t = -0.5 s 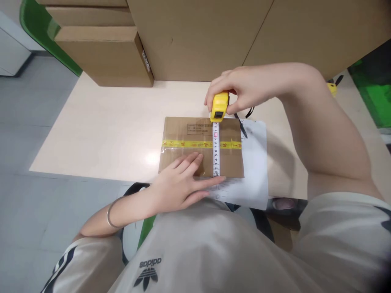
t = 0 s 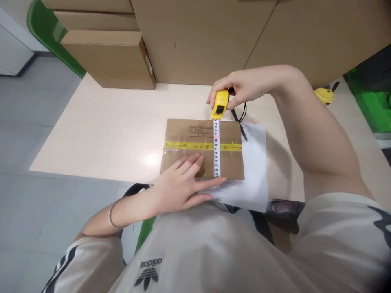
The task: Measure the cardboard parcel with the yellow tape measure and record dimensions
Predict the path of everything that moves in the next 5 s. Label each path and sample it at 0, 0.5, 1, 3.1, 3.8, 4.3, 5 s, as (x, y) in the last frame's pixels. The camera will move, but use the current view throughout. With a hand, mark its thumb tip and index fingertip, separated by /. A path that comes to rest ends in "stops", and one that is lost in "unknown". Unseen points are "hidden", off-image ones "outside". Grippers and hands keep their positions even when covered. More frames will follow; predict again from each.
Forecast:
small cardboard parcel with yellow tape: (203, 149) (203, 149) (202, 144) (209, 141) (200, 152) stops
yellow tape measure: (221, 104) (229, 170) (262, 133) (190, 115) (203, 137) stops
black pen: (239, 125) (239, 125) (239, 125) hidden hidden (238, 121) (267, 117)
left hand: (211, 199)/(224, 177) (200, 197)/(215, 184) (163, 128)/(181, 129) (172, 162)/(161, 107) (172, 121)/(182, 126) (174, 123)/(174, 124) (173, 124)/(176, 122)
right hand: (216, 107)/(212, 106) (235, 173)/(224, 169) (255, 133)/(254, 134) (194, 125)/(184, 109) (192, 135)/(191, 129) (236, 119)/(246, 125) (235, 124)/(242, 126)

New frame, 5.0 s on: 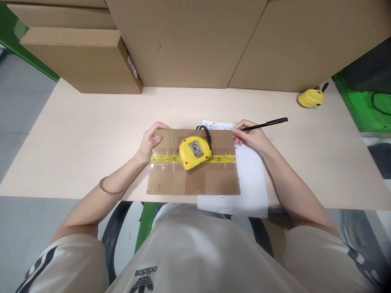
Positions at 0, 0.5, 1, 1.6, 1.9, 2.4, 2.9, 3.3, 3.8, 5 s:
yellow tape measure: (195, 152) (195, 152) (195, 152) (195, 152) (195, 152) (195, 152) (195, 152) (195, 152) (186, 151) (264, 153)
black pen: (261, 125) (261, 129) (261, 129) (261, 127) (261, 129) (262, 127) (252, 117) (236, 130) (232, 137) (232, 137)
left hand: (163, 137)/(167, 133) (164, 136)/(167, 133) (163, 136)/(166, 133) (164, 137)/(167, 133) (164, 137)/(167, 133) (164, 136)/(167, 133) (164, 136)/(167, 133) (159, 140)/(161, 121) (136, 139)/(171, 141) (162, 152)/(171, 141)
right hand: (229, 132)/(236, 133) (227, 138)/(237, 136) (226, 139)/(237, 137) (226, 137)/(237, 136) (226, 139)/(236, 137) (226, 137)/(237, 136) (230, 138)/(240, 139) (234, 126)/(237, 126) (178, 169)/(171, 141) (248, 167)/(248, 150)

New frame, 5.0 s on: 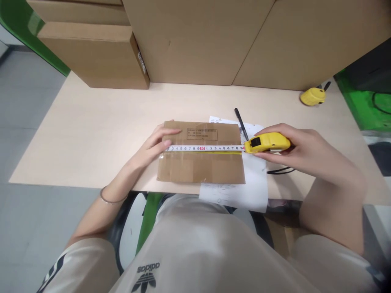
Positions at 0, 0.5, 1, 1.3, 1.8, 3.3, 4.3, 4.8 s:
small cardboard parcel with yellow tape: (202, 152) (202, 152) (202, 152) (202, 152) (202, 152) (212, 149) (214, 154) (214, 154)
yellow tape measure: (269, 143) (162, 139) (202, 151) (225, 158) (218, 104) (316, 135) (284, 135) (268, 134)
left hand: (171, 142)/(179, 133) (149, 124)/(174, 129) (205, 195)/(208, 176) (206, 202)/(216, 181) (209, 205)/(222, 180) (170, 169)/(164, 129) (173, 184)/(169, 144) (171, 186)/(160, 134)
right hand: (254, 156)/(254, 140) (160, 150)/(157, 135) unknown

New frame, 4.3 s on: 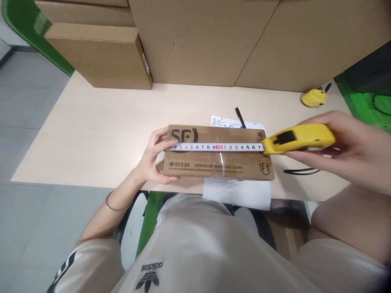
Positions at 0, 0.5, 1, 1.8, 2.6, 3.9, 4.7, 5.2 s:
small cardboard parcel with yellow tape: (218, 153) (219, 154) (212, 161) (206, 152) stops
yellow tape measure: (288, 134) (273, 134) (216, 91) (209, 139) stops
black pen: (241, 119) (241, 119) (241, 121) (241, 123) (270, 122) (267, 121) (268, 120) (242, 121)
left hand: (177, 183)/(174, 143) (175, 185)/(165, 133) (166, 134)/(172, 125) (175, 127)/(178, 126) (175, 128)/(177, 125) (176, 128)/(178, 126) (177, 128)/(179, 126) (177, 127)/(178, 116)

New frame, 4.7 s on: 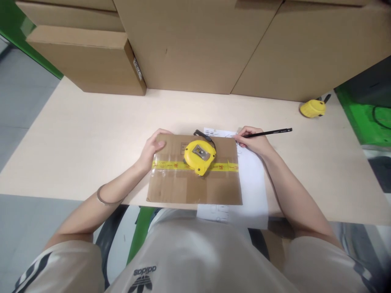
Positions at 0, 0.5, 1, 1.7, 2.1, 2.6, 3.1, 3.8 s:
yellow tape measure: (200, 155) (200, 155) (198, 155) (165, 159) (270, 161) (178, 161) (234, 192) (226, 114)
black pen: (265, 133) (238, 133) (233, 147) stops
left hand: (167, 142)/(170, 138) (167, 142)/(170, 128) (151, 134)/(172, 143) (158, 148)/(169, 143) (163, 161)/(171, 143) (158, 158)/(171, 142) (182, 208)/(197, 198) (206, 214)/(220, 197)
right hand: (231, 138)/(240, 139) (233, 143)/(249, 149) (202, 169)/(189, 147) (161, 171)/(155, 154) (253, 172)/(258, 157) (182, 177)/(185, 157) (226, 208)/(221, 188) (211, 120)/(217, 112)

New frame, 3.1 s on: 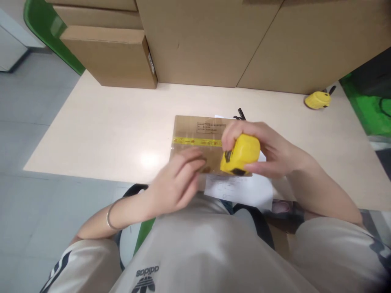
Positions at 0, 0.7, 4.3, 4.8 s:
small cardboard parcel with yellow tape: (210, 146) (210, 146) (206, 157) (209, 156)
yellow tape measure: (241, 155) (233, 96) (211, 129) (210, 140)
left hand: (195, 175)/(209, 164) (214, 188)/(227, 172) (175, 126)/(185, 131) (180, 137)/(182, 120)
right hand: (234, 166)/(230, 152) (219, 102)/(225, 95) (203, 130)/(197, 115) (244, 107)/(247, 116)

